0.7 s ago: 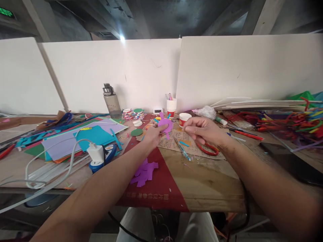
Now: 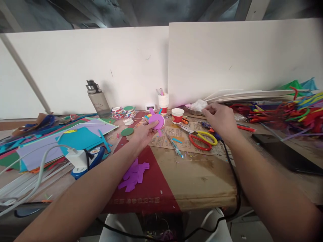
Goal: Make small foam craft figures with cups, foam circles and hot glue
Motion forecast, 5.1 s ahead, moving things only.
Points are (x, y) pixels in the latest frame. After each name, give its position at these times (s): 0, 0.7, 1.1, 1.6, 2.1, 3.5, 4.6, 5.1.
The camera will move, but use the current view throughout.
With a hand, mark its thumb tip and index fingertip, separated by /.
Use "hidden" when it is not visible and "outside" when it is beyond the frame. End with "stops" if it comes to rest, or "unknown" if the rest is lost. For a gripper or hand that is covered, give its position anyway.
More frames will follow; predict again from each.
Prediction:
purple foam and cup-rim figure: (156, 122) (152, 115) (153, 116) (153, 123) (150, 131) (149, 125) stops
blue hot glue gun: (211, 128) (214, 124) (218, 103) (198, 108) (195, 112) stops
left hand: (159, 122)/(156, 120) (153, 116)/(149, 116) (155, 118)/(151, 117) (157, 128)/(151, 121) (148, 122)/(142, 117) (150, 124)/(147, 121) (150, 123)/(148, 122) (150, 124)/(149, 119)
right hand: (202, 111)/(203, 114) (211, 128)/(212, 125) (211, 115)/(211, 110) (194, 125)/(196, 121) (192, 124)/(190, 128) (189, 125)/(187, 128) (191, 124)/(190, 124) (190, 125)/(190, 125)

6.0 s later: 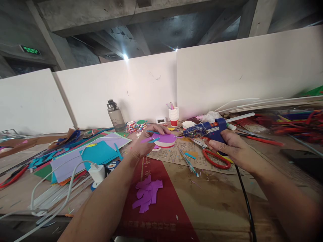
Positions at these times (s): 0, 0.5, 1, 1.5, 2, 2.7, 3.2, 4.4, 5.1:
purple foam and cup-rim figure: (165, 140) (165, 140) (166, 138) (168, 131) (169, 133) (174, 136) (175, 137) (180, 147) (179, 149)
blue hot glue gun: (210, 129) (210, 129) (210, 131) (232, 125) (233, 138) (237, 142) stops
small blue foam strip: (190, 155) (190, 155) (190, 155) (190, 155) (190, 155) (189, 154) (189, 154) (196, 139) (191, 143)
left hand: (164, 139)/(162, 133) (165, 140)/(163, 135) (169, 141)/(163, 135) (171, 137)/(164, 131) (172, 139)/(167, 131) (178, 142)/(171, 133) (178, 145)/(173, 134) (181, 150)/(179, 144) (180, 148)/(179, 144)
right hand: (207, 140)/(203, 136) (207, 140)/(206, 140) (210, 142)/(210, 143) (225, 130)/(229, 134) (236, 139)/(244, 140) (193, 157)/(193, 158) (194, 154)/(194, 159) (202, 139)/(199, 140) (197, 144)/(196, 145)

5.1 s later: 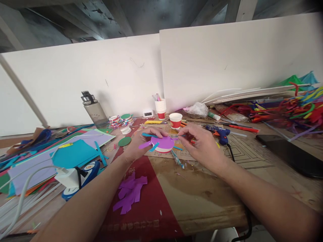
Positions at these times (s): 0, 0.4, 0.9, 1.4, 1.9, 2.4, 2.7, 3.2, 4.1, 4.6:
purple foam and cup-rim figure: (163, 144) (161, 143) (162, 143) (161, 142) (161, 143) (161, 142) (153, 128) (150, 124) (161, 142) (161, 142)
small blue foam strip: (174, 138) (172, 139) (172, 139) (171, 140) (170, 140) (172, 140) (170, 129) (164, 125) (171, 138) (171, 139)
left hand: (163, 144)/(162, 139) (164, 143)/(161, 139) (164, 145)/(162, 138) (164, 146)/(162, 138) (162, 145)/(162, 137) (163, 146)/(161, 137) (157, 134)/(156, 132) (154, 126)/(152, 127) (161, 144)/(161, 138) (163, 144)/(162, 138)
right hand: (181, 138)/(180, 139) (178, 139)/(177, 141) (179, 141)/(177, 142) (178, 142)/(175, 143) (178, 145)/(171, 143) (179, 143)/(172, 138) (186, 127)/(182, 127) (198, 114)/(194, 122) (180, 140)/(171, 138) (179, 142)/(171, 140)

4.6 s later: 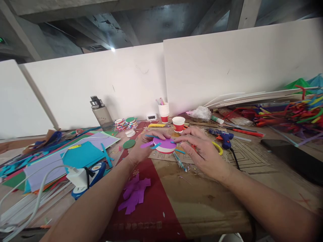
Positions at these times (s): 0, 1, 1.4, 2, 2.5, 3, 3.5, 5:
purple foam and cup-rim figure: (165, 145) (161, 136) (164, 133) (165, 132) (166, 133) (167, 133) (167, 134) (171, 138)
small blue foam strip: (174, 142) (178, 140) (180, 137) (179, 132) (180, 133) (180, 134) (182, 135) (183, 132)
left hand: (167, 147)/(166, 141) (164, 142)/(164, 139) (166, 139)/(167, 138) (167, 135)/(165, 137) (169, 137)/(167, 138) (169, 137)/(169, 138) (170, 137)/(170, 138) (174, 141)/(174, 141)
right hand: (182, 145)/(174, 143) (185, 136)/(175, 135) (183, 140)/(173, 134) (183, 139)/(177, 131) (185, 141)/(181, 129) (184, 140)/(181, 128) (185, 139)/(181, 128) (181, 137)/(183, 128)

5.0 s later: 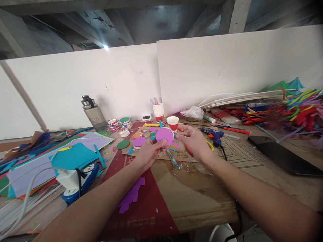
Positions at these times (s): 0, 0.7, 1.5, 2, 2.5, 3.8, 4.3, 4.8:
purple foam and cup-rim figure: (165, 137) (157, 131) (145, 128) (147, 127) (147, 125) (147, 155) stops
blue hot glue gun: (215, 135) (215, 135) (215, 135) (214, 134) (214, 133) (187, 130) stops
small blue foam strip: (176, 131) (170, 129) hidden hidden hidden (160, 159) stops
left hand: (168, 140)/(167, 141) (160, 135)/(159, 136) (149, 130)/(144, 132) (149, 130)/(143, 133) (147, 130)/(143, 129) (140, 156)/(144, 146) (141, 157)/(146, 147) (140, 151)/(145, 145)
right hand: (175, 136)/(177, 127) (177, 131)/(179, 126) (179, 139)/(180, 142) (205, 130)/(214, 126) (213, 136)/(213, 134) (190, 143)/(190, 142) (190, 144)/(189, 142) (191, 143)/(188, 140)

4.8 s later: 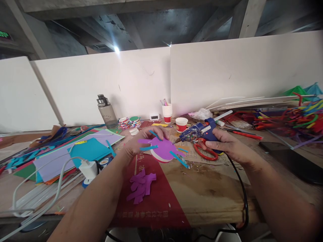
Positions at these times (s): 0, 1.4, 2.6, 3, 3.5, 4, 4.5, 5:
purple foam and cup-rim figure: (163, 149) (162, 132) (174, 149) (173, 150) (173, 150) (173, 149) (172, 149) (172, 147)
blue hot glue gun: (203, 130) (225, 137) stops
small blue foam strip: (175, 155) hidden (186, 155) (187, 157) (185, 155) stops
small blue foam strip: (183, 150) (183, 150) (184, 138) (182, 141) (180, 144) stops
left hand: (156, 147)/(159, 142) (163, 135)/(160, 127) (171, 148)/(172, 143) (170, 149)/(172, 144) (168, 146)/(170, 142) (168, 146)/(171, 143) (170, 145)/(171, 142) (172, 141)/(170, 140)
right hand: (203, 143)/(200, 140) (223, 130)/(230, 129) (183, 140)/(187, 141) (187, 142)/(185, 142) (185, 146)/(183, 147) (184, 146)/(178, 138) (184, 145)/(179, 146) (183, 147)/(180, 142)

